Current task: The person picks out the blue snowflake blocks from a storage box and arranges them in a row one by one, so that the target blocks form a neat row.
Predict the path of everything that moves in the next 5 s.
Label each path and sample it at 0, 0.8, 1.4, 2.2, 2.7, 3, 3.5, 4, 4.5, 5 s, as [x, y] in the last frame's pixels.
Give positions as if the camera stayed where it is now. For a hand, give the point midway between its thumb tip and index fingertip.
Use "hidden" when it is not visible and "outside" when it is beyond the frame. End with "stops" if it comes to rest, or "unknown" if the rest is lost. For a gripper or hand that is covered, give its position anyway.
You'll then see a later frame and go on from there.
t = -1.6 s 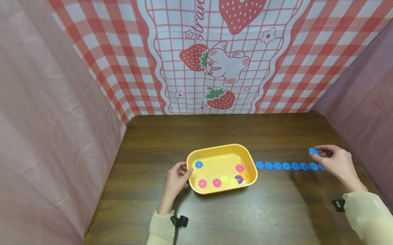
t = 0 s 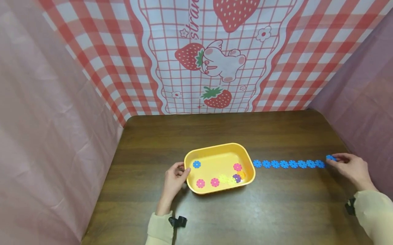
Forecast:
right hand: [332, 159] [332, 162] [332, 161] [314, 151] [289, 148] [273, 149] [255, 150] [243, 151] [228, 153] [214, 159]

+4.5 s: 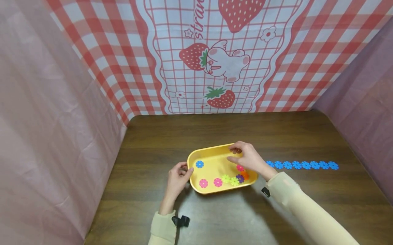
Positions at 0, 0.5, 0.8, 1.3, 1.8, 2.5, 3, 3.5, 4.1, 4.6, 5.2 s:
blue snowflake block: [200, 164] [200, 164] [200, 164] [200, 164] [200, 164] [200, 166] [200, 165] [202, 159] [213, 157] [234, 151] [260, 147]
right hand: [231, 154] [217, 159] [209, 161] [204, 163] [203, 165] [203, 167] [203, 166] [206, 160] [215, 158] [236, 153] [263, 148]

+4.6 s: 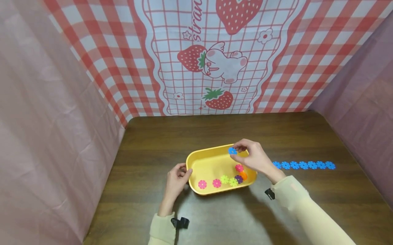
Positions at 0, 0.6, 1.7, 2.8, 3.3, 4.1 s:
blue snowflake block: [233, 151] [259, 147] [302, 147] [337, 154] [340, 158] [339, 163]
right hand: [234, 153] [261, 148] [304, 148] [338, 155] [342, 159] [344, 163]

